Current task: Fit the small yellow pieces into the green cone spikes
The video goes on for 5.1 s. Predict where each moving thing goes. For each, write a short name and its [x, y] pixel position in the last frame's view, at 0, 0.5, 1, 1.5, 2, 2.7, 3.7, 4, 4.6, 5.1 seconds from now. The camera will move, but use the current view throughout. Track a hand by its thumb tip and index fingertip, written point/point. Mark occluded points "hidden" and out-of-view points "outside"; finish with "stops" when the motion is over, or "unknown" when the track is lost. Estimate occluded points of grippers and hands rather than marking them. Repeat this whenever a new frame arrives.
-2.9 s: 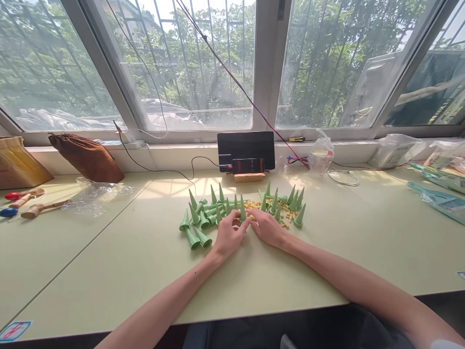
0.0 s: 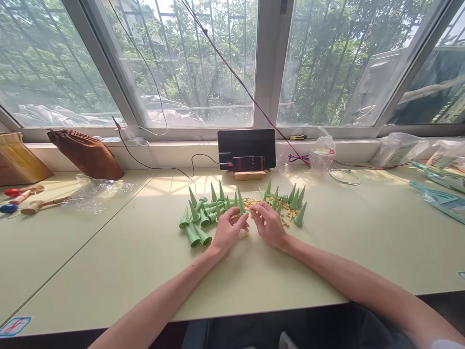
right hand: [254, 213]/[248, 212] [254, 213]/[248, 213] [254, 213]/[249, 213] [254, 213]/[250, 213] [255, 214]/[251, 214] [256, 213]/[252, 213] [254, 214]/[250, 211] [253, 215]/[249, 213] [254, 212]/[253, 218] [254, 212]/[254, 220]

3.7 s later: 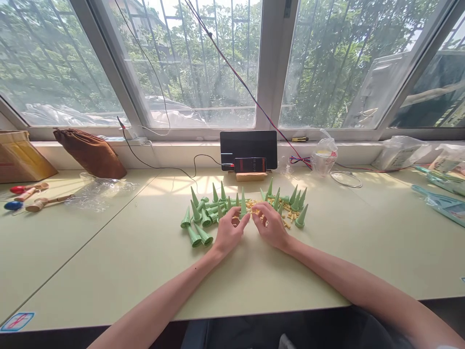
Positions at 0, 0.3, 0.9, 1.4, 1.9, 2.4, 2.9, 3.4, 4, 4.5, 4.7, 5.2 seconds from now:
left hand: [250, 216]/[247, 213] [250, 215]/[247, 214] [251, 218]/[247, 213] [249, 219]/[248, 209] [250, 216]/[250, 211] [248, 214]/[248, 213] [248, 215]/[247, 216] [250, 216]/[248, 214] [252, 217]/[250, 209] [252, 218]/[249, 211] [252, 217]/[248, 209] [244, 210]/[240, 234]
right hand: [255, 215]/[251, 212] [254, 216]/[251, 214] [255, 213]/[254, 219] [255, 213]/[255, 221] [255, 212]/[253, 212] [252, 218]/[251, 210] [251, 216]/[250, 213] [253, 215]/[254, 222] [256, 214]/[256, 224] stops

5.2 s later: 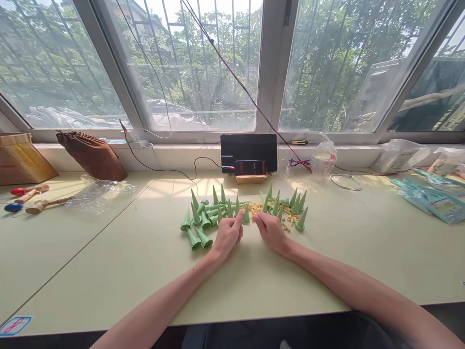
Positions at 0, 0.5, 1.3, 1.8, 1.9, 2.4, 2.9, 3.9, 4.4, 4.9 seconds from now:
green cone spike: [246, 215] [247, 219] [251, 226] [245, 219] [244, 219] [246, 222] [245, 221] [246, 222] [245, 221] [244, 219]
left hand: [244, 212]/[240, 237] [245, 214]/[246, 236] [252, 221]/[244, 232] [250, 220]/[246, 225] [250, 219]/[245, 225] [251, 217]/[247, 224] [239, 208]/[241, 223] [238, 209]/[242, 224] [237, 210]/[242, 222] [239, 209]/[245, 220]

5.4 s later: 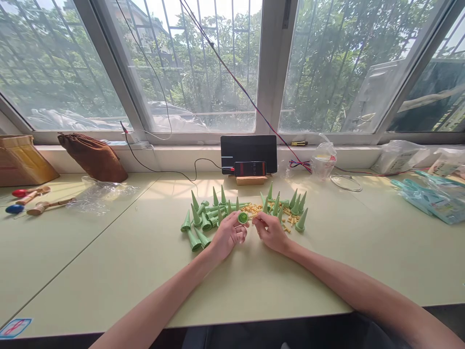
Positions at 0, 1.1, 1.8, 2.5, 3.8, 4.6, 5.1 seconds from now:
left hand: [242, 212]/[245, 217] [246, 216]/[243, 210] [249, 220]/[245, 211] [254, 224]/[251, 215] [245, 214]/[251, 227] [249, 219]/[248, 226] [250, 221]/[247, 223]

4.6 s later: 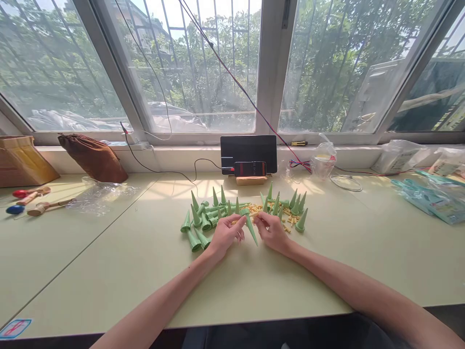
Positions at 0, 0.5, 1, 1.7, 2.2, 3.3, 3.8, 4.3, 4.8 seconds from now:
green cone spike: [250, 226] [249, 224] [247, 218] [246, 217] [245, 218] [247, 226] [243, 220] [243, 217] [241, 216]
left hand: [249, 219]/[247, 226] [250, 222]/[247, 223] [251, 224]/[248, 223] [247, 220]/[246, 229] [245, 220]/[249, 228] [245, 216]/[247, 234] [247, 218]/[244, 237] [248, 219]/[242, 238] [251, 223]/[246, 231]

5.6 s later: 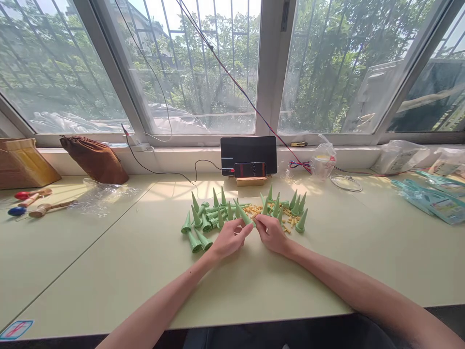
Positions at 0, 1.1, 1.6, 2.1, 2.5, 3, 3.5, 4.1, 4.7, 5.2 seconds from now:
green cone spike: [243, 215] [245, 217] [247, 221] [249, 215] [247, 219] [246, 220] [248, 224] [248, 222] [250, 218] [249, 215]
left hand: [255, 227]/[247, 236] [251, 228]/[243, 234] [247, 225]/[251, 216] [245, 214]/[246, 230] [246, 216]/[250, 231] [246, 217]/[250, 228] [249, 219]/[248, 229] [251, 223]/[246, 232] [247, 223]/[253, 222] [250, 221]/[249, 223]

